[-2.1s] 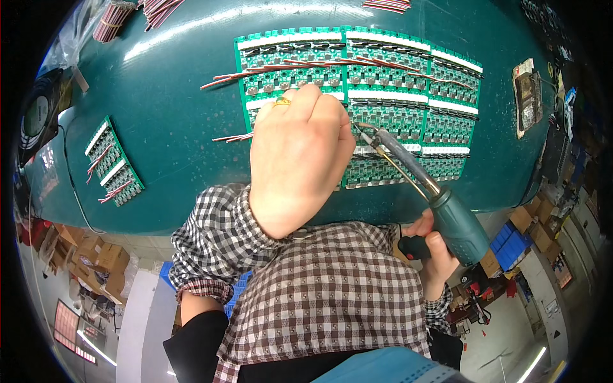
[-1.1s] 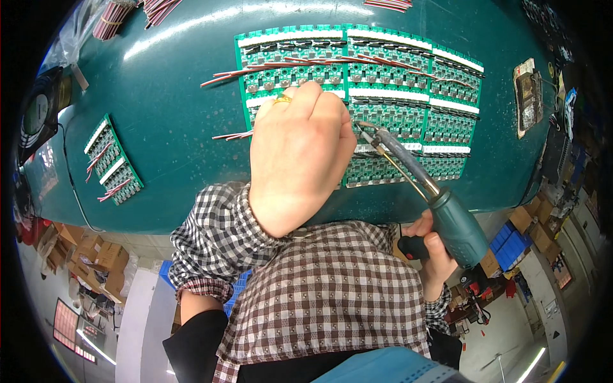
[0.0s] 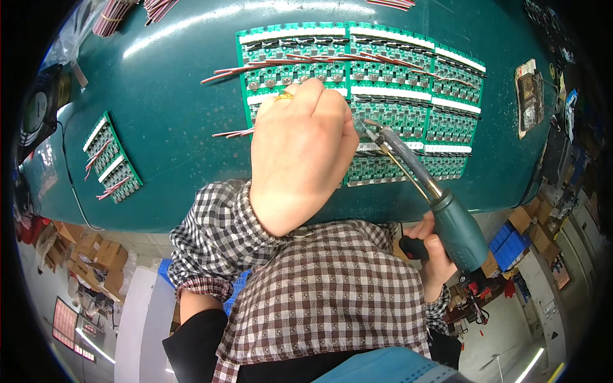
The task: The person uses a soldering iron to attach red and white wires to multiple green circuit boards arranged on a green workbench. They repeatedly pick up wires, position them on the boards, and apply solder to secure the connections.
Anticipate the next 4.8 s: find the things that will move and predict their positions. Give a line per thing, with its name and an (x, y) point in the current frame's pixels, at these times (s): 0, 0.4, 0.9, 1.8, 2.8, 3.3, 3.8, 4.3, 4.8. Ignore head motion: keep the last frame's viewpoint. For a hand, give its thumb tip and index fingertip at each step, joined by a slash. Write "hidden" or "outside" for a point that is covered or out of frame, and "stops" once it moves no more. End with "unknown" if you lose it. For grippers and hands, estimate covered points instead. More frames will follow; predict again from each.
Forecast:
teal soldering gun: (447, 211) (447, 214) (440, 215) (438, 215) (439, 216) (451, 217) (466, 207) (478, 202) (479, 204)
right hand: (422, 237)/(426, 208) (426, 241)/(425, 214) (407, 245)/(432, 207) (403, 244)/(427, 210) (404, 243)/(426, 212) (426, 243)/(429, 211) (452, 234)/(445, 204) (469, 227)/(455, 200) (471, 228)/(457, 201)

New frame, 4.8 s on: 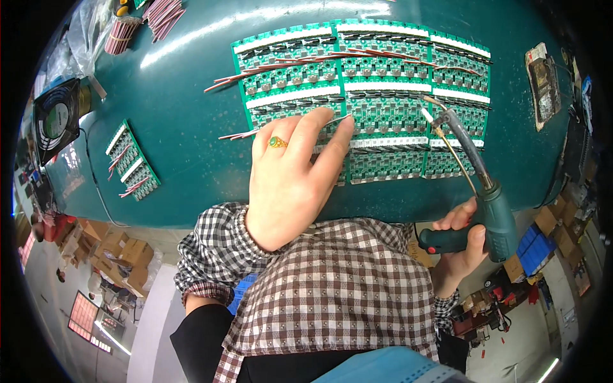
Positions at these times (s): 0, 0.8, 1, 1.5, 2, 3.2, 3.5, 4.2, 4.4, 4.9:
teal soldering gun: (491, 202) (517, 185) (510, 168) (515, 171) (512, 170) (525, 173) (478, 192) (475, 194) (503, 203) (505, 188)
green circuit board panel: (387, 101) (387, 101) (394, 101) (393, 100) (391, 103) (382, 103) (386, 102) (397, 103) (374, 104) (374, 104)
green circuit board panel: (460, 107) (460, 107) (466, 108) (467, 107) (463, 104) (463, 104) (463, 104) (463, 104) (463, 104) (449, 102)
left hand: (331, 152)/(353, 124) (330, 154)/(358, 122) (331, 155)/(362, 123) (333, 154)/(364, 126) (334, 48)/(334, 12) (347, 41)/(332, 13) (352, 36)/(336, 13) (361, 30)/(352, 10) (385, 18)/outside (436, 34)/(421, 18)
right hand: (482, 228)/(469, 200) (513, 209)/(494, 178) (516, 194)/(493, 166) (519, 197)/(496, 169) (515, 191)/(494, 166) (525, 196)/(506, 169) (485, 215)/(462, 195) (479, 217)/(457, 192) (504, 221)/(486, 197) (506, 203)/(489, 182)

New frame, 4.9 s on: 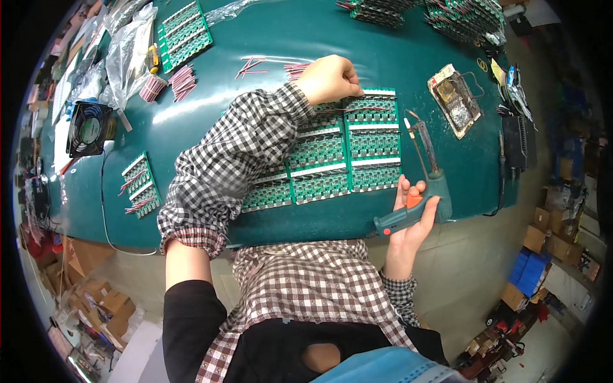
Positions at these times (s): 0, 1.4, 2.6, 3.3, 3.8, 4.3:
teal soldering gun: (435, 187) (400, 169) (413, 162) (419, 180) (406, 188) (404, 192)
green circuit board panel: (374, 138) (360, 134) stops
red and white wire: hidden hidden (248, 65) (277, 150) (284, 155) (291, 159)
left hand: (357, 92)/(348, 84) (300, 113)/(309, 114) (244, 68)/(238, 67) (270, 151)/(271, 148) (293, 155)/(292, 153) (295, 155)/(293, 154)
right hand: (440, 198)/(420, 187) (401, 193)/(379, 181) (419, 181)/(395, 171) (417, 203)/(404, 180) (400, 210)/(395, 190) (400, 213)/(393, 195)

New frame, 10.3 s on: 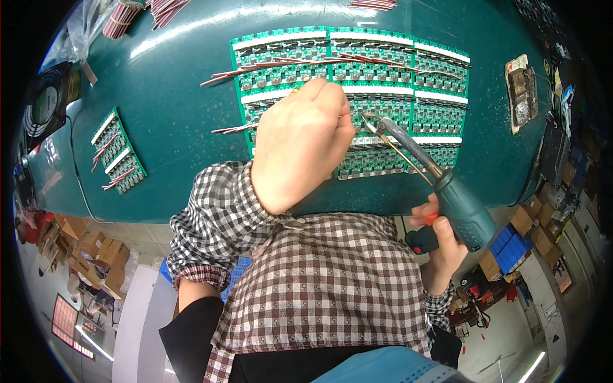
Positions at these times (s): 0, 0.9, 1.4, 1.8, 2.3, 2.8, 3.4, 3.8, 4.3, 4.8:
teal soldering gun: (451, 191) (446, 191) (446, 191) (445, 191) (450, 190) (498, 176) (494, 147) (503, 157) (512, 180) (544, 199)
green circuit board panel: (283, 101) (283, 101) (283, 101) (283, 101) (283, 101) (283, 101) (271, 108) (257, 112) stops
green circuit board panel: (373, 101) (373, 101) (373, 101) (373, 101) (373, 101) (373, 101) (367, 105) (358, 107) stops
red and white wire: (341, 117) hidden hidden hidden hidden hidden (302, 122) stops
left hand: (337, 115)/(337, 112) (339, 115)/(334, 115) (338, 116)/(335, 111) (338, 116)/(334, 114) (340, 116)/(334, 116) (337, 122)/(334, 111) (328, 156)/(339, 64) (325, 31)/(328, 9) (325, 11)/(314, 3) (327, 2)/outside
right hand: (434, 219)/(437, 192) (428, 217)/(431, 193) (434, 217)/(431, 192) (431, 216)/(429, 193) (434, 220)/(434, 194) (495, 199)/(481, 170) (499, 170)/(482, 130) (503, 173)/(485, 149) (511, 194)/(499, 170) (536, 198)/(535, 188)

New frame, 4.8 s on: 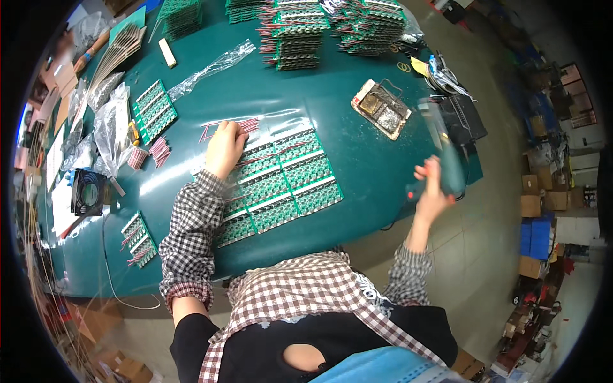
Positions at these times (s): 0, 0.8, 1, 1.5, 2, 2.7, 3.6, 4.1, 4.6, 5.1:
teal soldering gun: (448, 161) (354, 150) (349, 156) (341, 159) (364, 156) (315, 156) (316, 164) (347, 174) (351, 193) (350, 200)
red and white wire: (218, 135) (218, 135) (218, 135) (218, 135) (217, 136) (286, 197) (286, 202) (238, 201) (250, 198) (257, 197)
left hand: (245, 136)/(239, 134) (250, 144)/(260, 138) (244, 139)/(254, 135) (244, 142)/(252, 140) (212, 136)/(209, 134) (275, 206)/(268, 194) (275, 211)/(271, 204) (236, 202)/(233, 200) (251, 196)/(249, 195) (256, 198)/(252, 196)
right hand: (437, 166)/(437, 162) (359, 166)/(340, 161) (353, 173)/(335, 169) (347, 174)/(334, 173) (368, 171)/(352, 169) (299, 189)/(304, 166) (291, 198)/(299, 175) (346, 196)/(337, 179) (348, 214)/(345, 196) (346, 220)/(345, 208)

